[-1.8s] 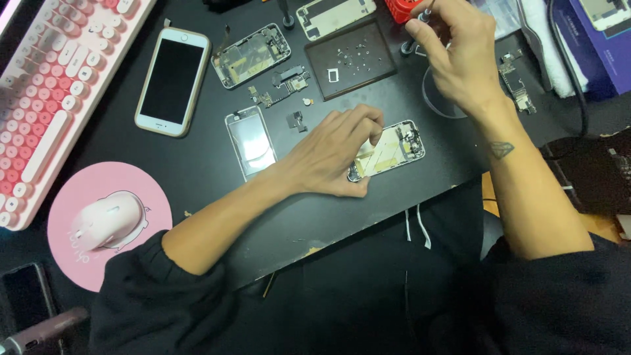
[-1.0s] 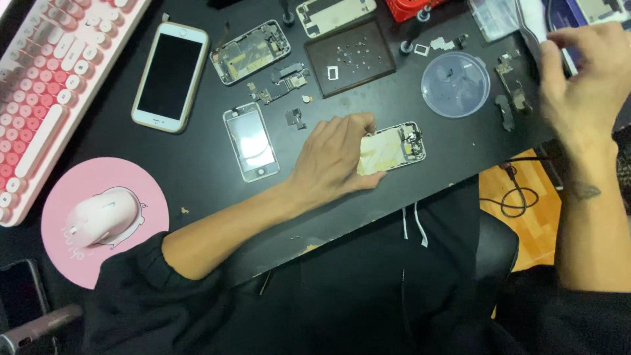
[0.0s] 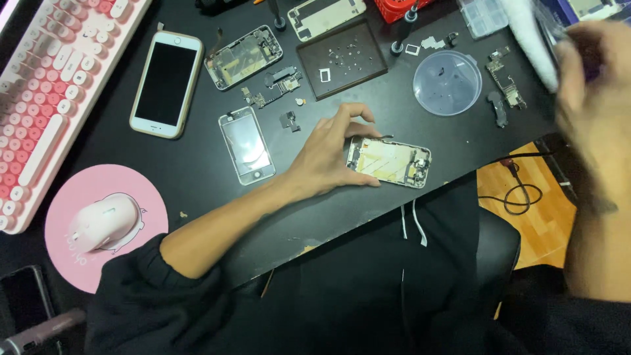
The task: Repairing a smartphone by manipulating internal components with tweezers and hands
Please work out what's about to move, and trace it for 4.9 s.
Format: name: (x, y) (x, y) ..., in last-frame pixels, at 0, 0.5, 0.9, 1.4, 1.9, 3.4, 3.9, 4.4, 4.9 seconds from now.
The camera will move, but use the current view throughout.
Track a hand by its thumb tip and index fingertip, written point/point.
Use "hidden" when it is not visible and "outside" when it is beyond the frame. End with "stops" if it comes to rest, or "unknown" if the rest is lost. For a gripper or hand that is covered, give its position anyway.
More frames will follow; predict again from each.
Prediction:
metal tweezers: (552, 35) (441, 165) (420, 160) (411, 168) (410, 170) (414, 170) stops
left hand: (383, 187)/(368, 124) (377, 188)/(375, 112) (380, 189)/(374, 109) (385, 186)/(373, 112) (385, 185)/(371, 119) (387, 185)/(365, 136) stops
right hand: (564, 45)/(570, 31) (441, 165)/(447, 160) (431, 162)/(438, 161) (424, 176)/(427, 169) (429, 177)/(423, 176) (430, 173)/(426, 178) (425, 174)/(415, 174) (422, 178)/(421, 171) (420, 175)/(419, 169)

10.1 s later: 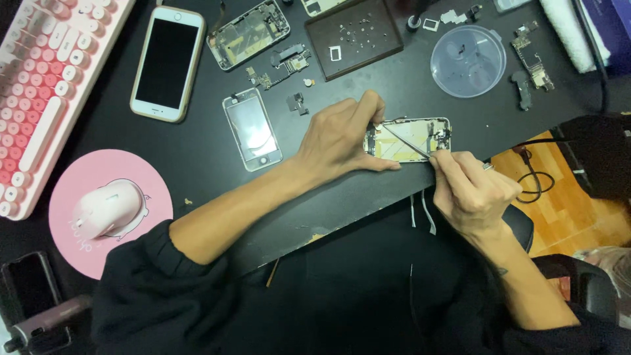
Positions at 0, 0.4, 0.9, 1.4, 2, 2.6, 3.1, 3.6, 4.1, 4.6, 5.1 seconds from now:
opened smartphone chassis with yellowish inner plate: (408, 140) (408, 139) (408, 140) (408, 138) (408, 139) (409, 139) (410, 136) (409, 136) (410, 137) (400, 140) (407, 159)
metal tweezers: (425, 156) (425, 155) (425, 155) (427, 152) (478, 155) (501, 175) (530, 87) (561, 28) (554, 29) (561, 42) (561, 42)
left hand: (406, 170)/(374, 121) (406, 168)/(374, 121) (405, 169)/(373, 124) (406, 168)/(373, 121) (406, 170)/(378, 119) (404, 171)/(384, 106) (405, 169)/(382, 110) (406, 166)/(385, 108) (406, 167)/(384, 107) (390, 173)/(378, 107) (392, 138)/(402, 77)
right hand: (439, 153)/(437, 153) (440, 154)/(439, 152) (439, 154)/(437, 154) (440, 151)/(439, 151) (485, 158)/(491, 154) (507, 178)/(511, 174) (561, 93)/(556, 102) (584, 41)/(583, 43) (570, 18)/(571, 10) (399, 129)/(391, 120) (414, 137)/(408, 133)

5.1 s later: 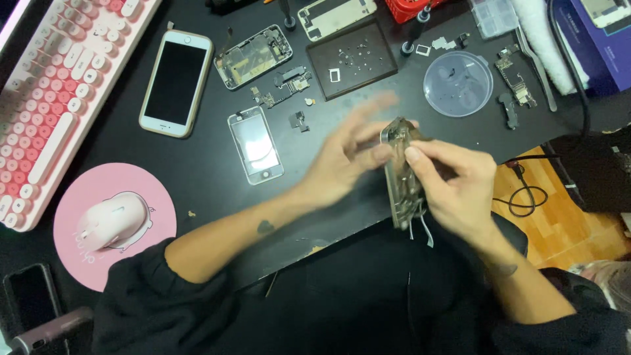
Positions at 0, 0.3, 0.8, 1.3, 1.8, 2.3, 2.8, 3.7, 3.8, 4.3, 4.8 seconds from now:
opened smartphone chassis with yellowish inner plate: (403, 174) (404, 202) (414, 240) (417, 272) (419, 235) (416, 229) (406, 201) (412, 218) (413, 220) (419, 228) (416, 237)
left hand: (389, 154)/(397, 98) (388, 165)/(413, 152) (382, 189)/(424, 213) (368, 209)/(427, 217) (379, 185)/(429, 191) (388, 187)/(416, 180) (384, 158)/(405, 165) (393, 185)/(410, 176) (395, 188)/(412, 176) (407, 259)/(417, 182) (404, 280)/(414, 198)
right hand: (409, 153)/(404, 149) (413, 171)/(405, 175) (445, 216)/(443, 200) (468, 245)/(449, 222) (432, 196)/(430, 179) (426, 200)/(430, 188) (413, 172)/(413, 162) (426, 181)/(419, 173) (424, 187)/(417, 172) (430, 217)/(425, 198) (434, 228)/(426, 217)

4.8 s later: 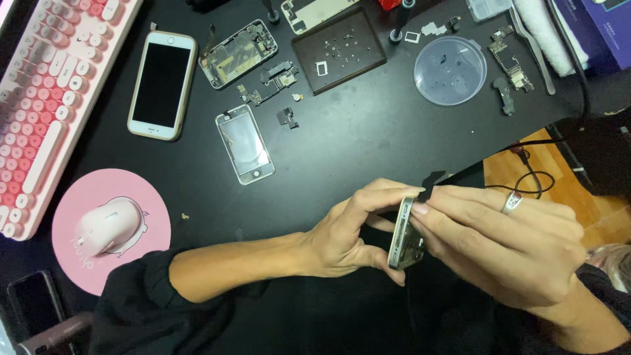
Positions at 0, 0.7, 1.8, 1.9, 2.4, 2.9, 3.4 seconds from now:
opened smartphone chassis with yellowish inner plate: (407, 235) (403, 236) (401, 207) (399, 202) (384, 172) (386, 177) (387, 178)
left hand: (396, 278)/(404, 193) (367, 230)/(413, 173) (376, 177)/(387, 166) (377, 173)/(385, 164) (364, 140)/(374, 142) (363, 137)/(381, 148) (367, 140)/(384, 150)
right hand: (424, 225)/(416, 214) (426, 216)/(420, 200) (407, 171)/(398, 164) (410, 163)/(398, 159) (392, 150)/(389, 143) (405, 153)/(395, 141) (397, 149)/(392, 144)

